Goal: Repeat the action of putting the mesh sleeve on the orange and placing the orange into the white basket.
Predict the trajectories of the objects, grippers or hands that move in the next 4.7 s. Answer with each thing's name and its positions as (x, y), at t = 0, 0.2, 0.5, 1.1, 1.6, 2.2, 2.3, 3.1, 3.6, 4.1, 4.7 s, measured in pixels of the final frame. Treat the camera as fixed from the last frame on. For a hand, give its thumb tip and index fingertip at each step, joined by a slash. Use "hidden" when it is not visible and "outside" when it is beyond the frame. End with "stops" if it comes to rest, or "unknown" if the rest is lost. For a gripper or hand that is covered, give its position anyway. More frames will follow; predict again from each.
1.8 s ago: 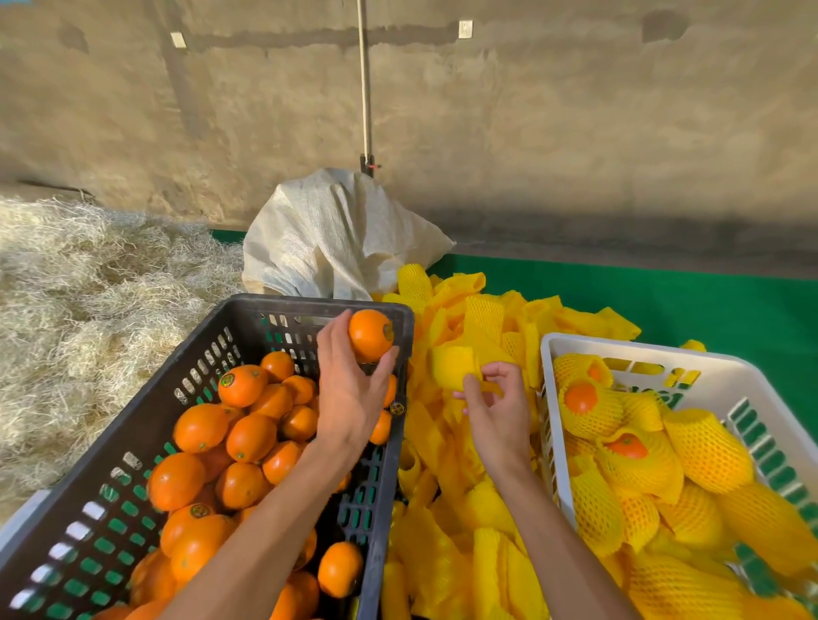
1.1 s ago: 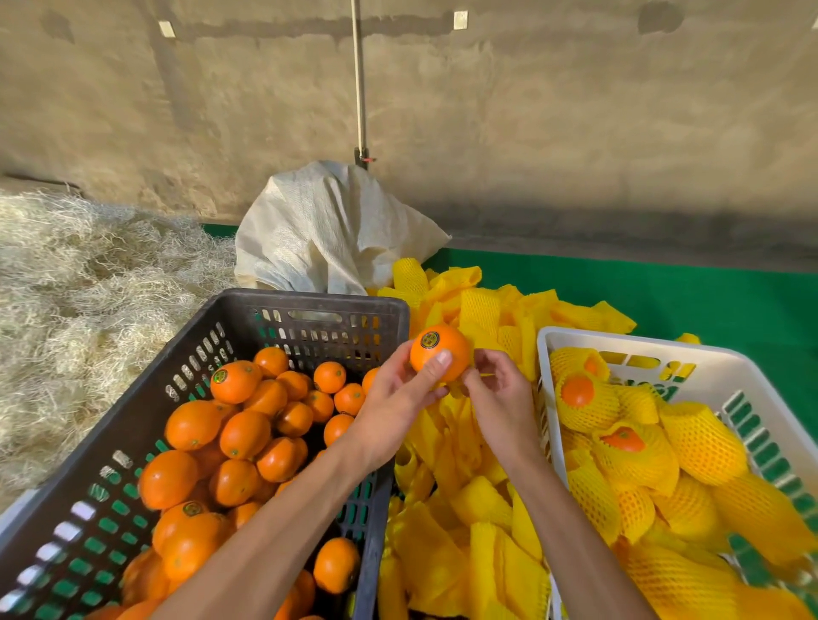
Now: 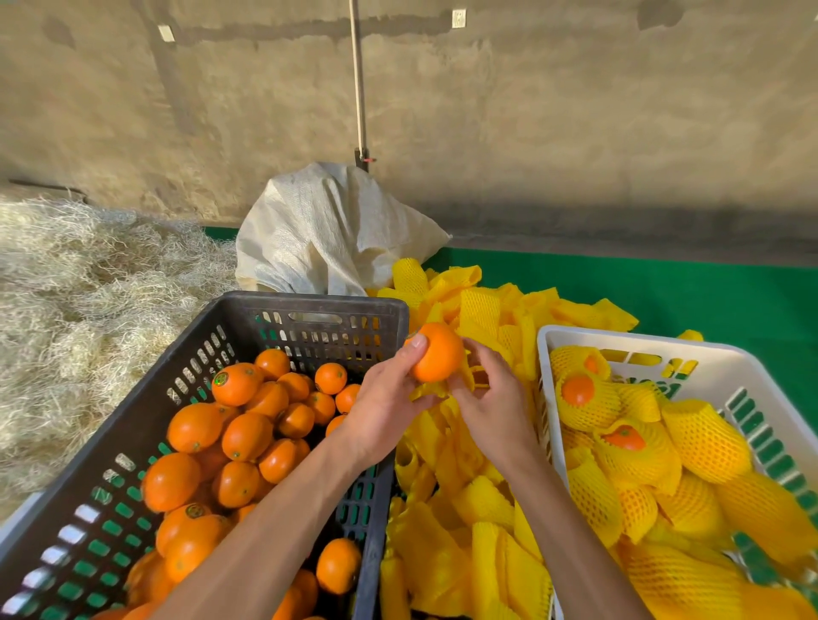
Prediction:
orange with sticker: (436, 353) (461, 379) (457, 380) (443, 367) (424, 359) (443, 368) (432, 365) (441, 364) (407, 356) (428, 353) (437, 360)
yellow foam mesh sleeve: (460, 381) (464, 378) (469, 374) (481, 364) (444, 348) (450, 349) (441, 348) (443, 348) (416, 345) (428, 347) (438, 355)
left hand: (427, 336)/(446, 335) (461, 367)/(473, 365) (462, 369)/(469, 366) (461, 374)/(451, 357) (455, 361)/(415, 339) (464, 383)/(428, 331) (459, 375)/(417, 335) (463, 379)/(426, 327) (426, 355)/(388, 337) (460, 366)/(417, 335) (443, 376)/(419, 312)
right hand: (448, 372)/(456, 338) (464, 377)/(465, 370) (468, 374)/(463, 363) (479, 348)/(473, 345) (455, 360)/(458, 347) (479, 358)/(473, 340) (478, 356)/(476, 342) (472, 369)/(464, 339) (449, 370)/(451, 352) (455, 367)/(445, 353) (435, 370)/(464, 331)

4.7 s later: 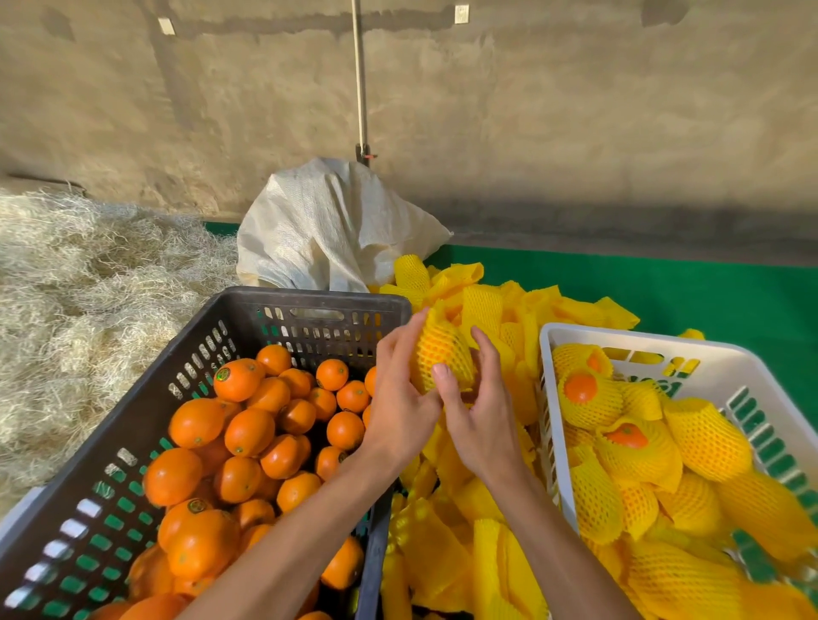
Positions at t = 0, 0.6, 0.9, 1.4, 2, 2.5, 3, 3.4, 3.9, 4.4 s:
yellow foam mesh sleeve: (442, 352) (687, 406) (704, 395) stops
orange with sticker: hidden hidden hidden (356, 440) (359, 454) (378, 345) (452, 353) (439, 374) (453, 369) (456, 365)
yellow foam mesh sleeve: hidden hidden hidden hidden (423, 455) (453, 395) (476, 380) (493, 372) (493, 369) (492, 376)
left hand: (447, 373)/(424, 309) (396, 342)/(399, 332) (351, 440)/(341, 409) (366, 463)/(358, 413) (363, 462)/(353, 416) (399, 346)/(368, 326) (465, 371)/(463, 359) (460, 391)/(450, 350) (465, 401)/(428, 312) (477, 375)/(452, 350)
right hand: (440, 367)/(468, 328) (568, 338)/(553, 327) (448, 405)/(447, 380) (429, 451)/(423, 416) (436, 454)/(431, 442) (450, 397)/(455, 387) (470, 367)/(473, 342) (500, 384)/(494, 347) (495, 382)/(497, 350) (486, 371)/(487, 359)

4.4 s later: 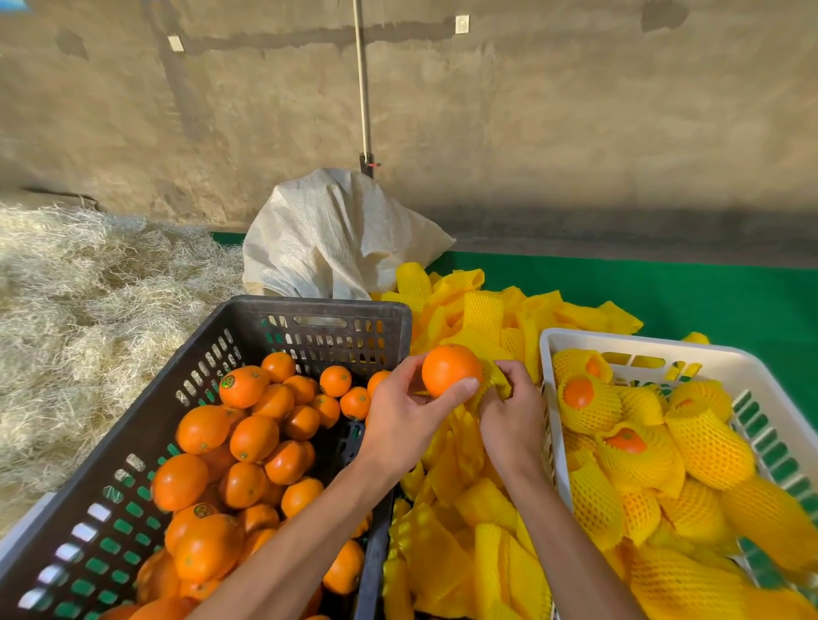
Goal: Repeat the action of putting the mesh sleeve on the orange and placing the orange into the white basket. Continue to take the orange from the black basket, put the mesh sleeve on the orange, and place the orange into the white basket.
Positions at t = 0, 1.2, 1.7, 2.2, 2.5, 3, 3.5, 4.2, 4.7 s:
orange with sticker: (452, 371) (421, 359) (438, 373) (416, 362) (429, 364) (437, 378) (431, 369) (437, 367) (400, 357)
yellow foam mesh sleeve: (489, 381) (461, 383) (470, 371) (444, 352) (451, 350) (435, 355) (451, 355) (440, 355) (407, 345)
left hand: (473, 381)/(449, 357) (432, 348)/(435, 353) (460, 367)/(449, 351) (442, 359)/(415, 333) (442, 361)/(420, 334) (467, 398)/(437, 339) (460, 376)/(422, 334) (463, 391)/(420, 335) (424, 363)/(386, 323)
right hand: (484, 376)/(485, 364) (450, 377)/(451, 384) (478, 351)/(476, 387) (457, 367)/(457, 368) (460, 367)/(467, 366) (439, 388)/(441, 362) (478, 374)/(478, 351) (456, 380)/(460, 343) (442, 375)/(442, 353)

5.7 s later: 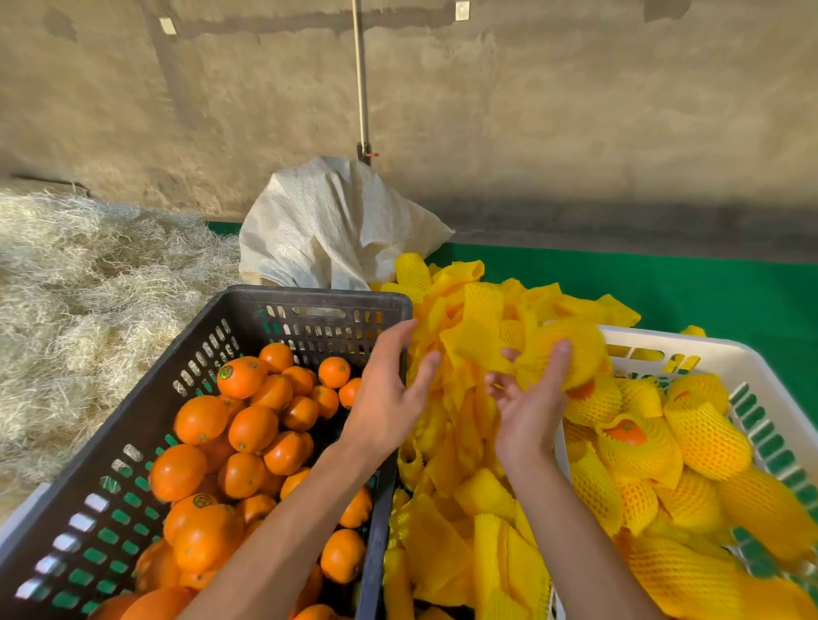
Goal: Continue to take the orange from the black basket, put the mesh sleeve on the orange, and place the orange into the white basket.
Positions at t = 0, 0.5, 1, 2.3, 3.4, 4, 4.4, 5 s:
yellow foam mesh sleeve: (562, 353) (650, 374) stops
small orange: (355, 508) (352, 508) (356, 396) (446, 357) (454, 376) (433, 370) (443, 362) (422, 359)
yellow foam mesh sleeve: hidden hidden (415, 449) (461, 389) (465, 409) (452, 364) (453, 345) (434, 347)
left hand: (438, 354)/(417, 318) (367, 475)/(357, 471) (349, 408)/(340, 377) (431, 339)/(454, 355) (447, 365)/(459, 362) (422, 335)/(404, 335) (453, 369)/(436, 340) (445, 361)/(418, 330)
right hand: (559, 344)/(527, 343) (436, 431)/(429, 400) (429, 435)/(432, 448) (463, 367)/(464, 345) (464, 375)/(456, 358) (454, 365)/(452, 346) (478, 356)/(474, 337) (454, 369)/(457, 341)

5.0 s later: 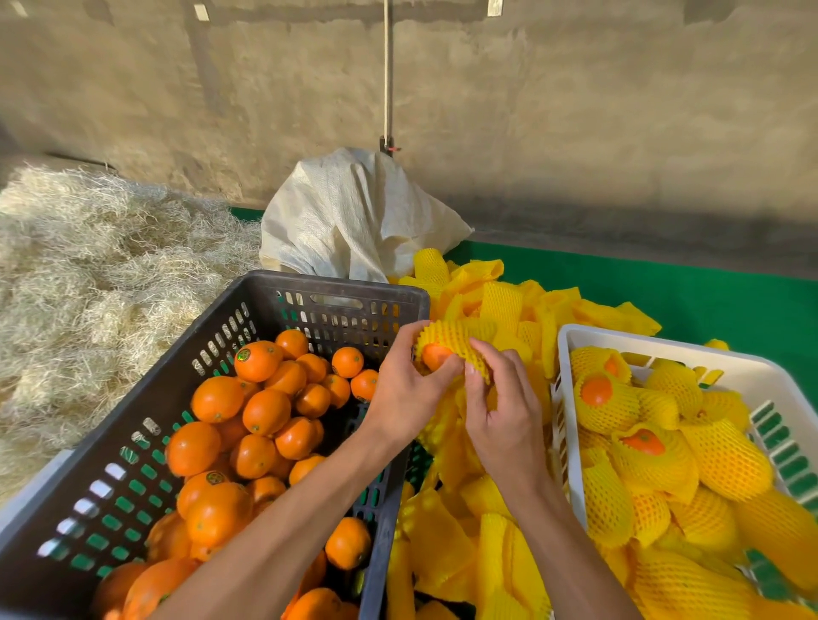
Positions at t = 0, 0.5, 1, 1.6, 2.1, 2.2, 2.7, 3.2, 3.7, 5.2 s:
yellow foam mesh sleeve: (451, 343) (444, 338) (440, 347) (662, 376) (724, 407) stops
orange: hidden hidden hidden hidden hidden hidden (311, 420) (459, 362) (428, 351) (459, 350)
yellow foam mesh sleeve: hidden hidden hidden hidden hidden hidden (492, 500) (488, 407) (483, 361) (471, 389)
left hand: (462, 356)/(437, 324) (461, 361)/(435, 324) (437, 373)/(421, 309) (392, 365)/(389, 358) (340, 454)/(337, 433) (337, 449)/(333, 438) (338, 439)/(339, 411) (504, 380)/(477, 335) (457, 364)/(430, 329) (463, 344)/(479, 346)
right hand: (472, 365)/(477, 337) (479, 372)/(480, 343) (464, 369)/(460, 345) (550, 343)/(547, 342) (486, 489)/(484, 493) (504, 493)/(495, 488) (479, 474)/(490, 475) (495, 367)/(487, 383) (513, 374)/(507, 349) (463, 391)/(469, 389)

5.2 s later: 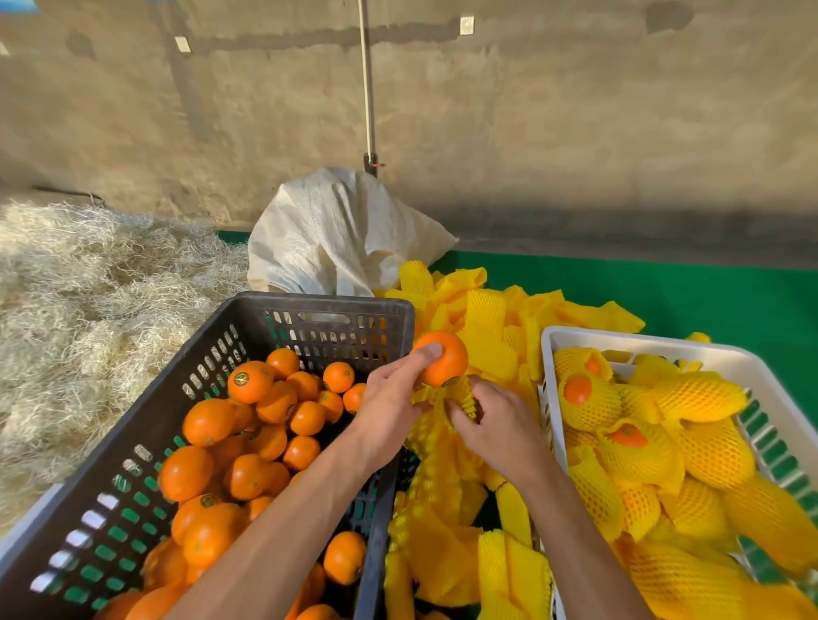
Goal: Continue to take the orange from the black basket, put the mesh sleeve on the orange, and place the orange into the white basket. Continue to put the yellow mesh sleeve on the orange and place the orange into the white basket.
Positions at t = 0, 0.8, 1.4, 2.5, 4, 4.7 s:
yellow foam mesh sleeve: (456, 395) (444, 354) (441, 349) (657, 389) (675, 415) (675, 415)
orange: hidden hidden hidden hidden (446, 359) (476, 387)
yellow foam mesh sleeve: hidden hidden hidden hidden (468, 406) (483, 427)
left hand: (443, 352)/(458, 353) (455, 370)/(401, 328) (461, 374)/(422, 340) (395, 354)/(393, 341) (470, 365)/(438, 338) (465, 362)/(480, 367)
right hand: (448, 398)/(455, 395) (462, 374)/(467, 354) (476, 373)/(470, 353) (551, 351)/(542, 348) (477, 376)/(482, 374) (477, 397)/(482, 378)

